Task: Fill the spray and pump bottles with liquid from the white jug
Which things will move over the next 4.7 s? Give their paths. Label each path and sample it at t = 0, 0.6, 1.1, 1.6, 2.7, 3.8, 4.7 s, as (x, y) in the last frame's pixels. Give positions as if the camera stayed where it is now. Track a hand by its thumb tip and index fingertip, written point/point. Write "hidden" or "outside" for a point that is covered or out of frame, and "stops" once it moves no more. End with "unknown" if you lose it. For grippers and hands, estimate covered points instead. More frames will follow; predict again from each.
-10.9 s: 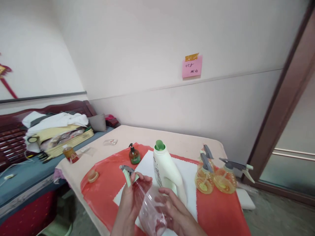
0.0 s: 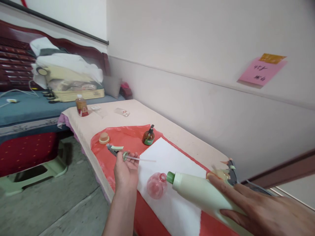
clear pink spray bottle: (156, 186) (156, 186) (156, 186) (156, 186) hidden (207, 207) (213, 222)
gray and pale green spray head: (118, 152) (118, 152) (120, 151) (124, 149) (156, 152) (181, 166) (184, 168)
white jug with green spout: (209, 198) (207, 195) (205, 193) (193, 169) (195, 166) stops
left hand: (124, 150)/(127, 152) (124, 150)/(128, 152) (126, 149)/(130, 153) (130, 148)/(132, 151) (161, 155)/(161, 158) (188, 170)/(187, 175) (189, 172)/(191, 180)

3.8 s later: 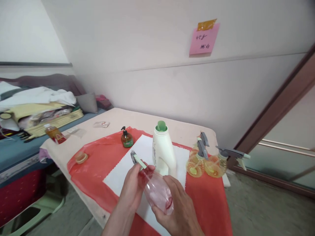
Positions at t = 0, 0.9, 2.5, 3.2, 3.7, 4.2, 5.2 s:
clear pink spray bottle: (157, 191) (160, 203) (157, 199) (153, 195) (156, 194) (147, 188) (158, 192)
gray and pale green spray head: (137, 159) (140, 161) (133, 163) (130, 160) (130, 161) (122, 159) (133, 160)
left hand: (143, 161)/(146, 165) (145, 162)/(150, 169) (140, 162)/(143, 168) (136, 161)/(139, 165) (138, 159)/(142, 166) (130, 161)/(132, 163) (139, 162)/(143, 165)
right hand: (162, 202)/(165, 177) (164, 193)/(160, 187) (178, 182)/(161, 186) (154, 214)/(163, 181) (171, 183)/(151, 191) (159, 211)/(165, 179) (173, 183)/(150, 195)

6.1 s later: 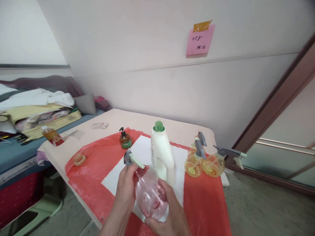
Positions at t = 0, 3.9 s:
clear pink spray bottle: (150, 194) (207, 188)
gray and pale green spray head: (132, 159) (220, 173)
dark green pump bottle: (125, 141) (126, 148)
black pump head: (122, 130) (108, 139)
left hand: (137, 162)/(142, 163) (124, 142)/(123, 141)

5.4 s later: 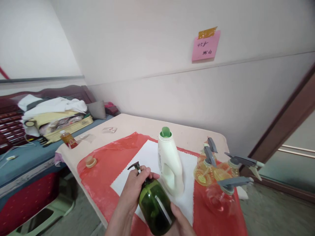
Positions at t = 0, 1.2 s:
dark green pump bottle: (156, 206) (140, 185)
black pump head: (136, 168) (78, 180)
left hand: (150, 167)/(149, 178) (87, 166)/(89, 172)
right hand: (172, 200)/(155, 193) (141, 197)/(148, 179)

